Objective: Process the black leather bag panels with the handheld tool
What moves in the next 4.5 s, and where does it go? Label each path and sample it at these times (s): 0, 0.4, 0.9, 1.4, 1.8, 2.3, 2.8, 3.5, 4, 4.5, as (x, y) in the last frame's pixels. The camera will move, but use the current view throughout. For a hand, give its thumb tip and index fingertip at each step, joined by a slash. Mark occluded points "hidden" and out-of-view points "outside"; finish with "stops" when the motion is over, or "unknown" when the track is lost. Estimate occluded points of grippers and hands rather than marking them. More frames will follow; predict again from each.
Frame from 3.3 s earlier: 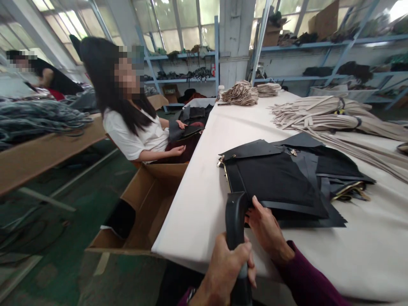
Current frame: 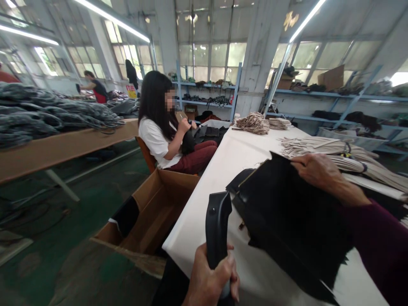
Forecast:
black handheld tool: (217, 238) (212, 241) (203, 247) (221, 241) (215, 233) (224, 245) (217, 247) (231, 256) (209, 247) (204, 251)
black leather bag panel with gold zipper: (296, 221) (297, 199) (264, 199) (262, 215) (263, 224) (271, 229) (266, 231) (260, 207) (267, 205) (267, 192)
left hand: (233, 248)/(228, 245) (227, 249)/(225, 248) (216, 249)/(214, 250) (233, 249)/(229, 251) (227, 232)/(224, 235) (236, 254)/(231, 252) (228, 247)/(227, 248) (243, 267)/(239, 267) (226, 257)/(224, 258) (219, 260)/(218, 261)
right hand: (293, 164)/(293, 173) (272, 189)/(260, 179) (248, 201)/(243, 194) (242, 197)/(244, 205) (248, 202)/(247, 210) (254, 202)/(251, 204) (248, 202)/(248, 209) (255, 181)/(254, 192) (256, 184)/(253, 188) (249, 204)/(240, 204)

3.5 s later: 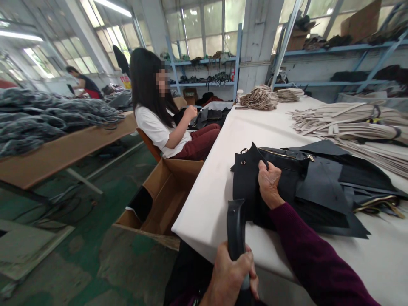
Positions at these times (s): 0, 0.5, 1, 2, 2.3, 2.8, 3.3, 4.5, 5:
black handheld tool: (237, 238) (213, 231) (208, 235) (229, 221) (238, 220) (290, 221) (262, 202) (244, 194) (245, 201)
black leather bag panel with gold zipper: (268, 187) (275, 184) (275, 171) (269, 181) (270, 184) (271, 183) (276, 193) (272, 198) (274, 205)
left hand: (250, 249)/(246, 248) (231, 241)/(229, 240) (223, 244)/(223, 244) (242, 217)/(242, 226) (255, 224)/(251, 227) (313, 234)/(301, 232) (280, 206)/(274, 207) (260, 200)/(253, 202) (263, 208)/(253, 209)
right hand: (261, 160)/(261, 172) (262, 163)/(259, 168) (255, 186)/(245, 186) (265, 209)/(259, 205) (305, 202)/(307, 196) (302, 200)/(302, 181) (310, 213)/(302, 202) (263, 163)/(268, 170) (264, 166)/(266, 173)

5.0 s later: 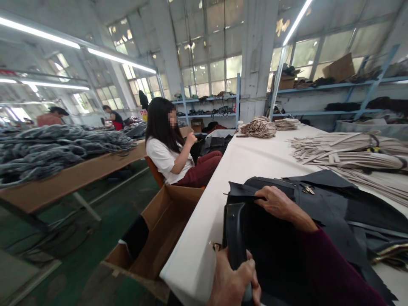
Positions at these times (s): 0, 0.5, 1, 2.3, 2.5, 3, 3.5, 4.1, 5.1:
black handheld tool: (236, 242) (224, 233) (235, 240) (206, 247) (207, 248) (225, 258) (223, 268) (207, 271) (226, 276)
black leather bag panel with gold zipper: (271, 248) (275, 251) (274, 250) (259, 243) (257, 241) (241, 270) (238, 284) (246, 217) (242, 212)
left hand: (253, 253)/(245, 253) (241, 237)/(239, 239) (254, 250)/(247, 250) (218, 250)/(218, 256) (219, 252)/(218, 256) (240, 272)/(238, 270) (238, 289)/(237, 283) (224, 283)/(225, 281) (238, 278)/(237, 283)
right hand: (258, 200)/(260, 208) (262, 207)/(270, 213) (258, 210)/(265, 217) (237, 193)/(239, 190) (241, 192)/(247, 193) (250, 219)/(257, 230) (249, 225)/(258, 238) (276, 194)/(281, 201) (250, 235)/(252, 251)

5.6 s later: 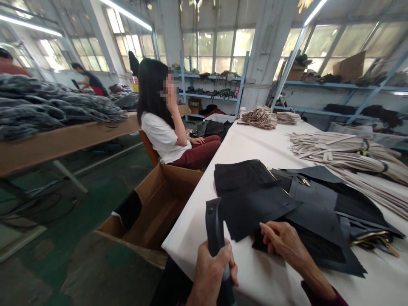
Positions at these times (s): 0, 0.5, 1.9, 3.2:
black handheld tool: (215, 236) (230, 224) hidden outside
black leather bag panel with gold zipper: (252, 200) (249, 198) (249, 218) (260, 274)
left hand: (230, 239)/(229, 244) (243, 228)/(240, 234) unknown
right hand: (259, 220)/(263, 237) (248, 193)/(243, 194) (257, 191)/(254, 186) outside

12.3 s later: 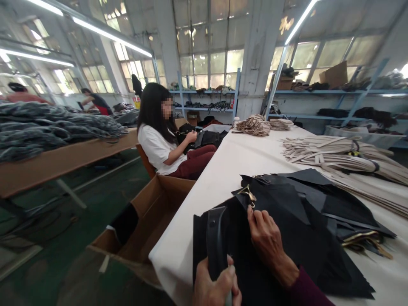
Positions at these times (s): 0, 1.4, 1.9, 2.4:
black handheld tool: hidden (208, 245) (205, 264) (212, 257)
black leather bag panel with gold zipper: (261, 242) (257, 241) (249, 207) (235, 226)
right hand: (258, 217)/(249, 205) (250, 204)/(251, 207) (252, 202)/(257, 208) (238, 230)/(245, 242)

